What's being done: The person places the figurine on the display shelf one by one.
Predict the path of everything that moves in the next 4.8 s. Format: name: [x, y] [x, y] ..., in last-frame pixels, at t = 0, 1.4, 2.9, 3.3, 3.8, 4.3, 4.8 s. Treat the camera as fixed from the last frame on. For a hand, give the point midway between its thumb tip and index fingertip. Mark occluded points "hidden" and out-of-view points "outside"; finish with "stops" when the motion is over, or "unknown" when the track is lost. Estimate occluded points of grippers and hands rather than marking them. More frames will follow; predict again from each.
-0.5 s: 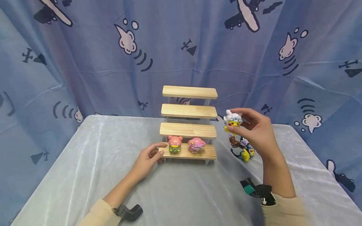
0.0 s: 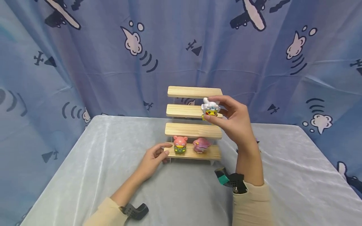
yellow Pikachu figurine with white hood: [210, 109] [188, 120] [183, 123] stops
right hand: [213, 109] [189, 120] [190, 119] [189, 120] [195, 119] [222, 127] [250, 138]

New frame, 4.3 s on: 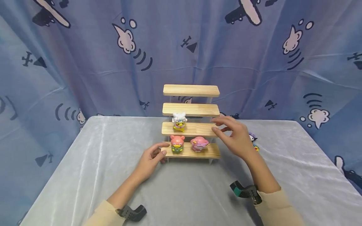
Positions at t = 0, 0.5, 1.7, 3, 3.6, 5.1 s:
right hand: [219, 125] [247, 136] [259, 145] [258, 146] [258, 145] [253, 143]

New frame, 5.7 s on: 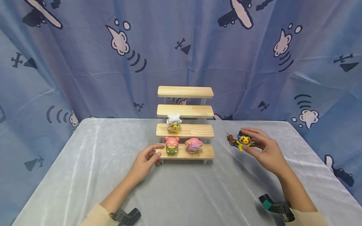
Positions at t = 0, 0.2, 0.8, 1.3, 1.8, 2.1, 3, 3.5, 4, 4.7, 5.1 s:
yellow Pikachu figurine with blue-black hood: [244, 141] [242, 137] [223, 121] [212, 112] [205, 116] [201, 119] [197, 124] [196, 125] stops
right hand: [247, 139] [244, 135] [227, 119] [218, 111] [209, 116] [205, 118] [200, 123] [200, 125] [198, 125] [198, 123] [201, 121]

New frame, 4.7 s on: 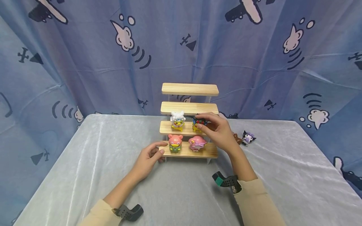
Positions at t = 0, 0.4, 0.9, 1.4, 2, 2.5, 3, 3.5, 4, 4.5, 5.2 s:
black and purple Kuromi figurine: [248, 137] [248, 137] [248, 137] [248, 137] [248, 137] [248, 137] [248, 136] [246, 136] [247, 136] [249, 132] [244, 122]
right hand: [203, 122] [206, 119] [220, 112] [243, 111] [257, 122] [254, 130] [250, 134] [247, 136] [248, 136] [249, 133] [246, 122]

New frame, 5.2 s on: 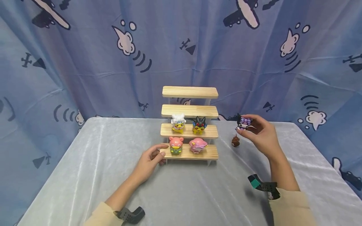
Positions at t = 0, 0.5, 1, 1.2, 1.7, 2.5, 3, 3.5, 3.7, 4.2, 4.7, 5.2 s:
black and purple Kuromi figurine: [244, 123] [227, 113] [217, 106] [214, 106] [212, 105] [202, 104] [187, 104] [178, 103] stops
right hand: [245, 124] [230, 114] [219, 106] [216, 106] [215, 105] [206, 105] [191, 105] [183, 104] [183, 104] [190, 99] [214, 107] [231, 118]

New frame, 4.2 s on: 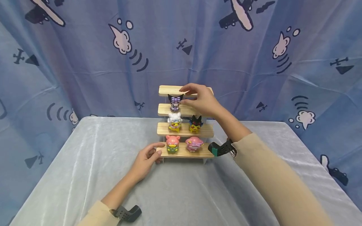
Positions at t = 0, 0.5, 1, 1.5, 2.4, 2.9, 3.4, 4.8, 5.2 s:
small brown figurine: [230, 140] [230, 140] [230, 140] [230, 140] [230, 140] [234, 140] [235, 140] stops
right hand: [187, 98] [210, 107] [226, 117] [232, 126] [235, 135] [238, 135] [240, 137] stops

